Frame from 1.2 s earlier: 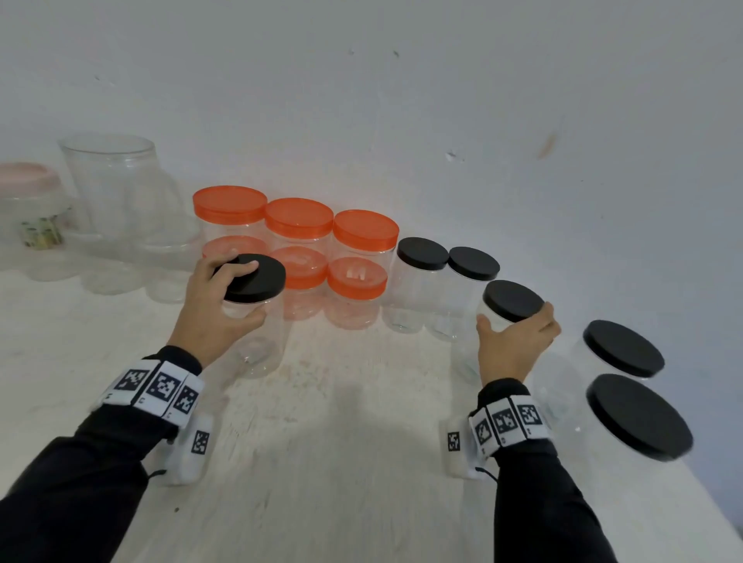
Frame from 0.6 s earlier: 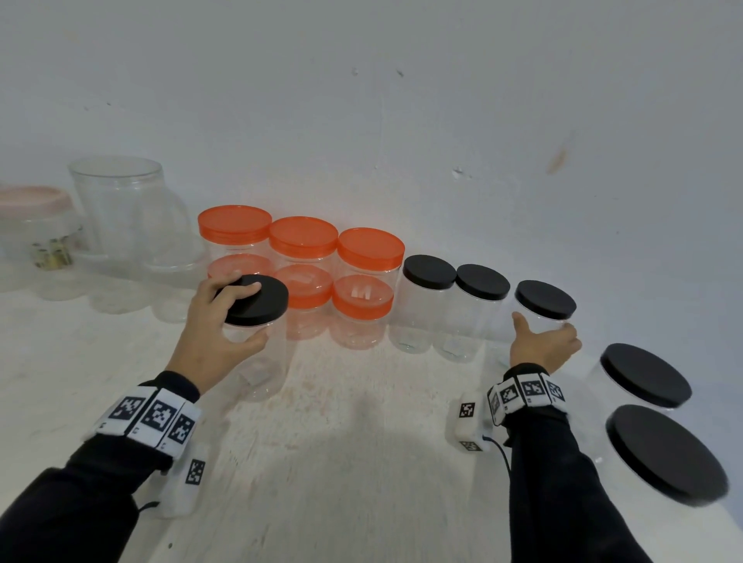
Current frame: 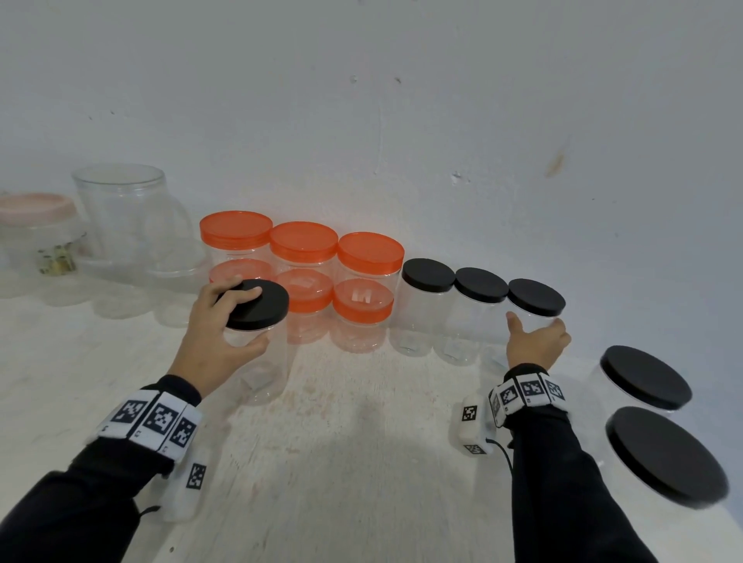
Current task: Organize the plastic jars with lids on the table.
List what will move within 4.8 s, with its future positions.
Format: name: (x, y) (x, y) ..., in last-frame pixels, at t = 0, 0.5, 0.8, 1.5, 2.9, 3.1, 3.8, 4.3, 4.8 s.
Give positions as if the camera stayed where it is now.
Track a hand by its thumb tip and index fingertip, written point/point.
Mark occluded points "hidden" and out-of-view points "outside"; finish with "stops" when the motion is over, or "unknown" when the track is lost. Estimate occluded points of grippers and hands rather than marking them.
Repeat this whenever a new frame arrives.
clear plastic jar with black lid: (258, 340) (285, 351) (372, 376) (406, 372) (430, 343) (430, 342) (425, 334) (425, 334) (428, 344)
clear plastic jar with black lid: (639, 490) (639, 490) (639, 490) (530, 441) (475, 349) (476, 349) (488, 353) stops
clear plastic jar with black lid: (620, 406) (620, 406) (620, 406) (620, 406) (620, 406) (620, 406) (611, 409) (542, 368) (538, 364)
left hand: (270, 336)/(262, 293) (296, 346)/(290, 301) (386, 373)/(385, 322) (409, 395)/(416, 325) (437, 355)/(438, 295) (439, 358)/(438, 296) (502, 351)/(510, 306) (475, 367)/(493, 328) (488, 340)/(478, 277)
right hand: (511, 312)/(556, 320) (453, 330)/(474, 302) (488, 414)/(493, 372) (537, 427)/(527, 395) (469, 373)/(476, 316) (465, 377)/(481, 318) (602, 382)/(633, 358) (534, 362)/(591, 322) (528, 361)/(568, 284)

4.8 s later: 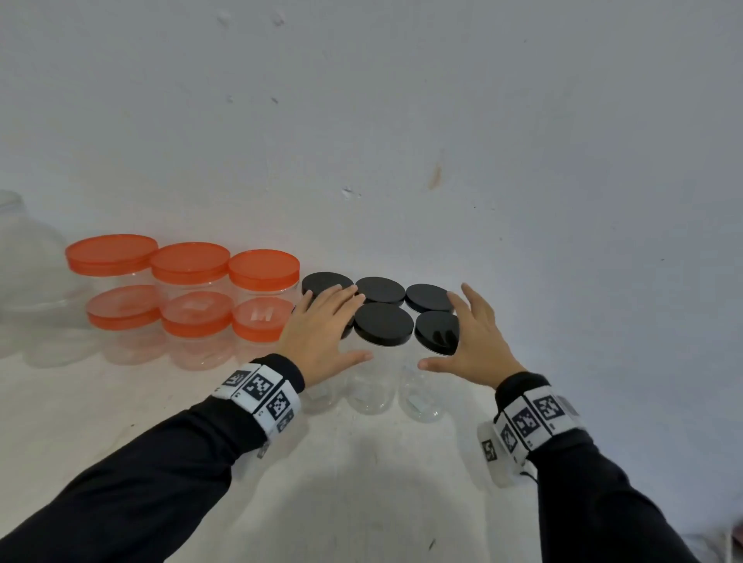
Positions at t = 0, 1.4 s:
left hand: (374, 347)/(363, 286) (356, 354)/(305, 281)
right hand: (415, 363)/(450, 287) (416, 359)/(466, 287)

